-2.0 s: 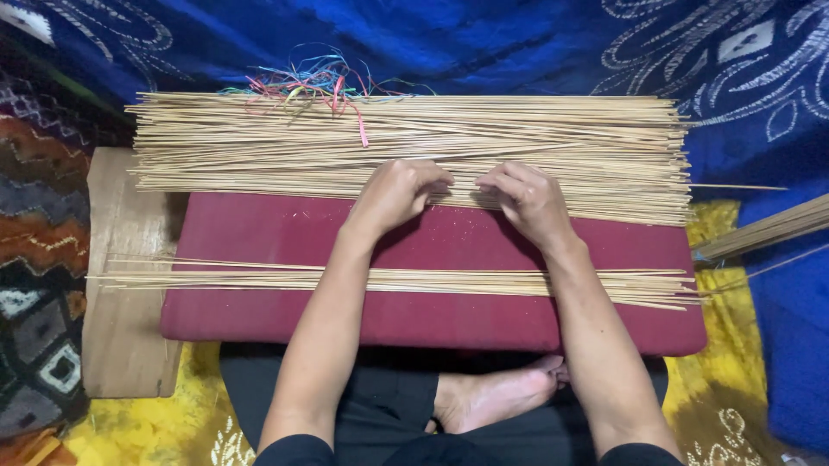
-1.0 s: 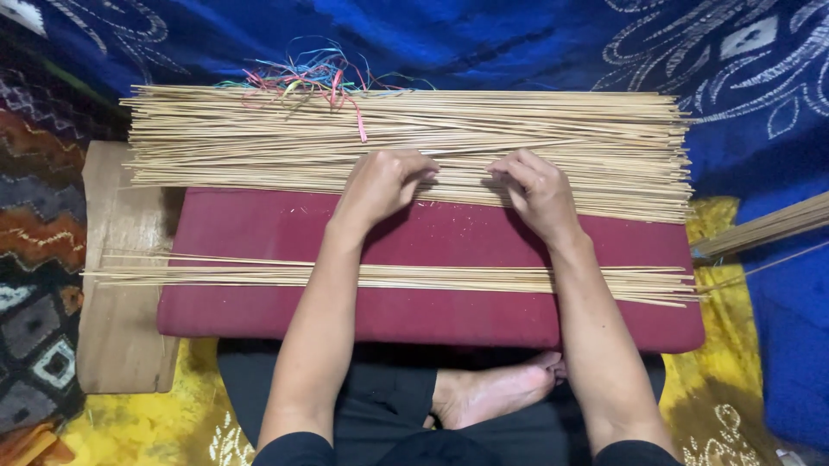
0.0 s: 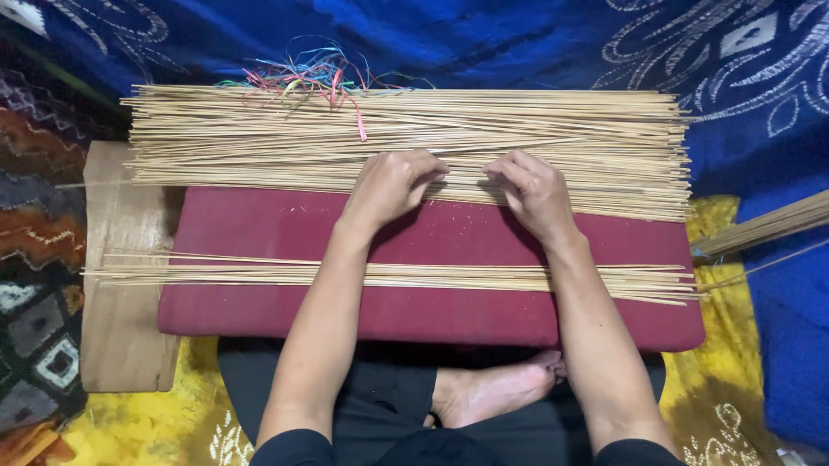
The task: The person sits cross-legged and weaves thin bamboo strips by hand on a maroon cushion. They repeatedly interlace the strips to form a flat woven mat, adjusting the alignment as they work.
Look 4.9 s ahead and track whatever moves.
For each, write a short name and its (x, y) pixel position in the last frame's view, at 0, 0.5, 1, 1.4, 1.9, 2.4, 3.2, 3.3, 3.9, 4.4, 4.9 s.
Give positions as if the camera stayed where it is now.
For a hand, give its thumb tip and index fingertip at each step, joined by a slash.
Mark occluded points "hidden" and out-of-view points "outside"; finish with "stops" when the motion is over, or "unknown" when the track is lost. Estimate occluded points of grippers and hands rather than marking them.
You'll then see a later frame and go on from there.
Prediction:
thin bamboo strip: (360, 173) (350, 184) (310, 171) (284, 159) (270, 165) (258, 183) (269, 197) (271, 158) (308, 152) (373, 146) (370, 145)
left hand: (435, 178)/(444, 177) (446, 183)/(452, 181) (424, 172)/(431, 170) (422, 173)/(432, 172) (417, 165)/(421, 163) (432, 174)/(438, 171) (443, 176)/(450, 172) (427, 164)/(437, 159) (434, 157)/(441, 159) (427, 153)/(433, 154) (428, 153)/(432, 153)
right hand: (496, 178)/(488, 180) (489, 180)/(483, 183) (496, 175)/(493, 176) (500, 175)/(494, 175) (507, 168)/(503, 167) (505, 166)/(501, 168) (511, 164)/(504, 162) (531, 154)/(526, 150) (502, 165)/(497, 165) (508, 159)/(505, 159) (507, 161)/(504, 160)

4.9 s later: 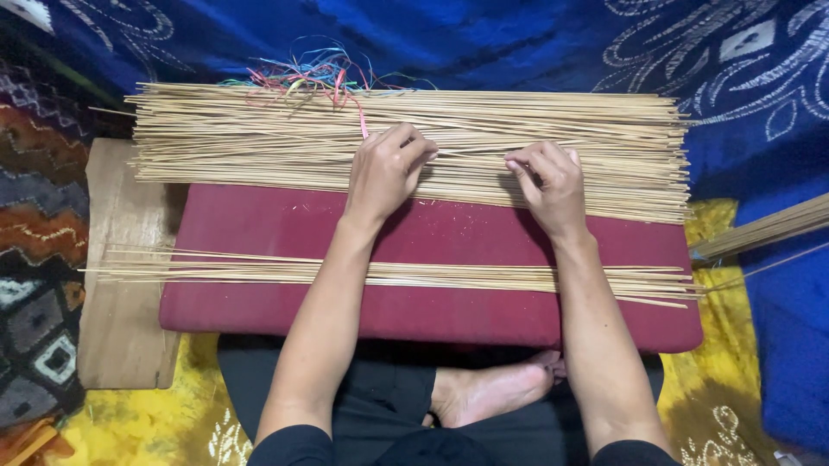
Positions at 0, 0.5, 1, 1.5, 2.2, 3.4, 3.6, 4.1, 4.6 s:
thin bamboo strip: (372, 145) (376, 150) (372, 151) (367, 157) (439, 183) hidden hidden hidden hidden
small bundle of bamboo strips: (402, 273) (402, 273) (402, 273) (402, 273) (402, 273) (393, 271) (384, 272) (375, 270) (399, 283)
left hand: (430, 154)/(434, 154) (428, 154)/(428, 159) (430, 156)/(431, 156) (440, 165)/(440, 163) (417, 178)/(422, 182) (412, 284)/(418, 269) (421, 280)/(427, 275) (421, 279)/(428, 271) (446, 184)/(448, 179)
right hand: (508, 163)/(505, 162) (507, 165)/(506, 162) (507, 165)/(505, 161) (510, 167)/(507, 165) (539, 190)/(529, 191) (703, 248)/(696, 227) (689, 259)/(674, 235) (667, 266)/(664, 240) (551, 173)/(547, 162)

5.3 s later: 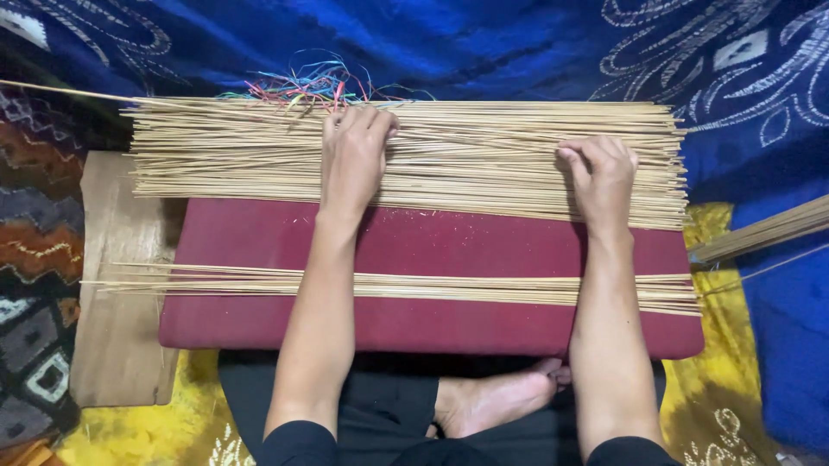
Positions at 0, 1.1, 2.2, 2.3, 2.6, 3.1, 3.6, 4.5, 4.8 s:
thin bamboo strip: (311, 118) (304, 160) (285, 178) (293, 156) (322, 170) (378, 156) (422, 163) (472, 169) (488, 169)
left hand: (393, 129)/(395, 131) (450, 178)/(455, 178) (441, 173)/(455, 172) (440, 173)/(455, 169) (435, 173)/(452, 167) (435, 168)/(448, 169) (424, 171)/(440, 170) (437, 176)/(460, 173) (427, 172)/(455, 168)
right hand: (558, 152)/(558, 150) (515, 174)/(512, 176) (503, 182)/(492, 177) (509, 181)/(499, 178) (507, 177)/(499, 174) (510, 180)/(503, 176) (516, 178)/(511, 176) (506, 179)/(497, 178) (513, 178)/(504, 176)

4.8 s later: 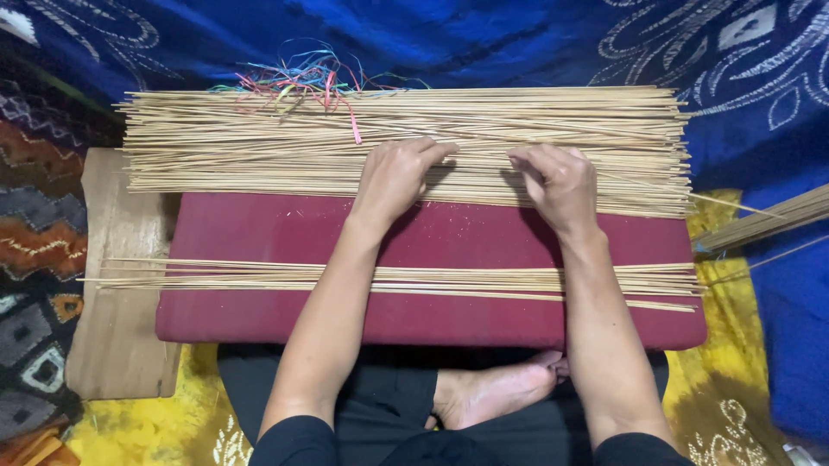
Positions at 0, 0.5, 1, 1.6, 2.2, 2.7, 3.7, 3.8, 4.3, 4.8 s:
thin bamboo strip: (490, 153) (499, 156) (512, 162) (549, 165) (557, 174) (565, 173) (569, 184) (538, 173) (551, 165) (568, 175)
left hand: (428, 157)/(455, 153) (431, 161)/(455, 158) (431, 165)/(460, 162) (433, 168)/(453, 163) (452, 168)/(460, 169) (446, 168)/(447, 169) (445, 167)/(462, 162) (440, 168)/(462, 158) (438, 161)/(454, 155) (439, 160)/(453, 159)
right hand: (515, 162)/(506, 161) (503, 169)/(491, 167) (488, 171)/(478, 169) (505, 169)/(492, 168) (492, 173)/(482, 170) (494, 173)/(488, 169) (490, 172)/(481, 166) (496, 170)/(486, 165) (507, 170)/(497, 161) (503, 167)/(494, 161)

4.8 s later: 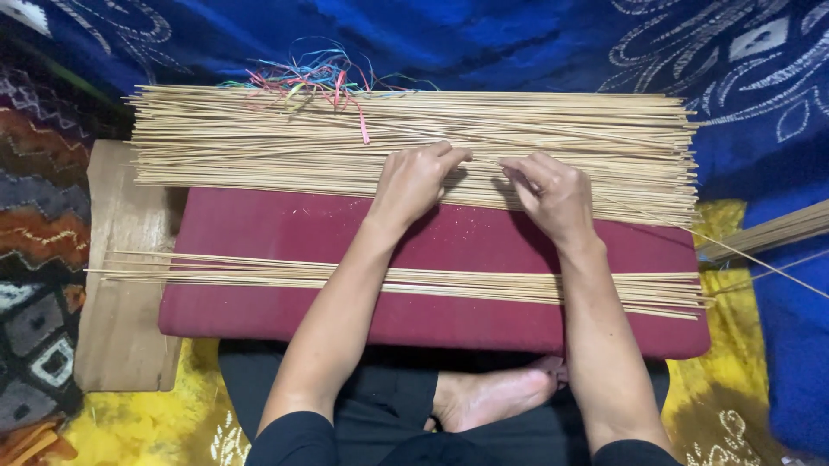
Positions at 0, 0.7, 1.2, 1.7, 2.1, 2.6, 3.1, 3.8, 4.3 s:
thin bamboo strip: (576, 183) (605, 217) (546, 173) (456, 150) (389, 145) (307, 155) (264, 191) (330, 157) (324, 174)
left hand: (448, 164)/(462, 163) (418, 151)/(437, 146) (394, 137)/(409, 140) (405, 146)/(408, 150) (422, 157)/(431, 160) (436, 169)/(441, 169) (461, 178)/(474, 179) (422, 159)/(424, 167) (426, 164)/(438, 169)
right hand: (511, 173)/(503, 166) (514, 170)/(503, 160) (519, 166)/(511, 164) (518, 167)/(516, 164) (510, 171)/(507, 168) (517, 170)/(511, 169) (493, 178)/(488, 173) (526, 167)/(523, 169) (514, 173)/(509, 171)

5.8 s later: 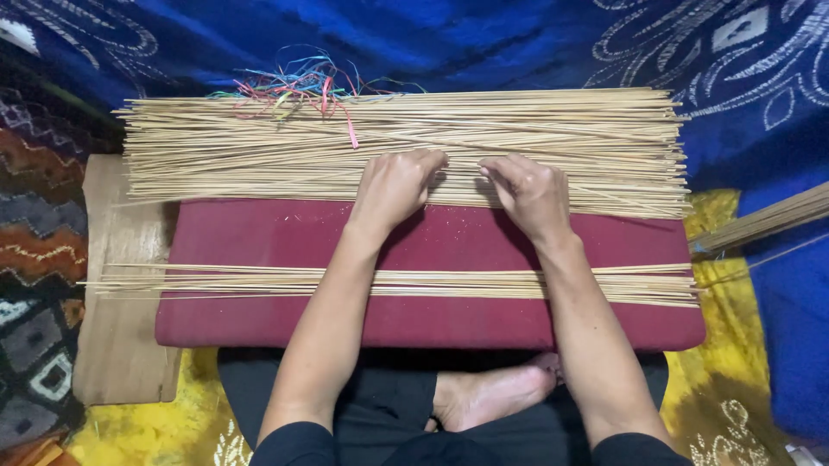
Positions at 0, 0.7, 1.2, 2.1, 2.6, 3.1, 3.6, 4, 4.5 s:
thin bamboo strip: (402, 163) (428, 164) (456, 156) (480, 151) (481, 150) (524, 155) (544, 159) (550, 167) (561, 172)
right hand: (486, 173)/(481, 171) (491, 176)/(483, 173) (489, 174)/(479, 170) (502, 173)/(490, 168) (489, 175)/(479, 167) (503, 170)/(492, 164) (503, 172)/(490, 167) (500, 179)/(484, 168) (503, 172)/(490, 161)

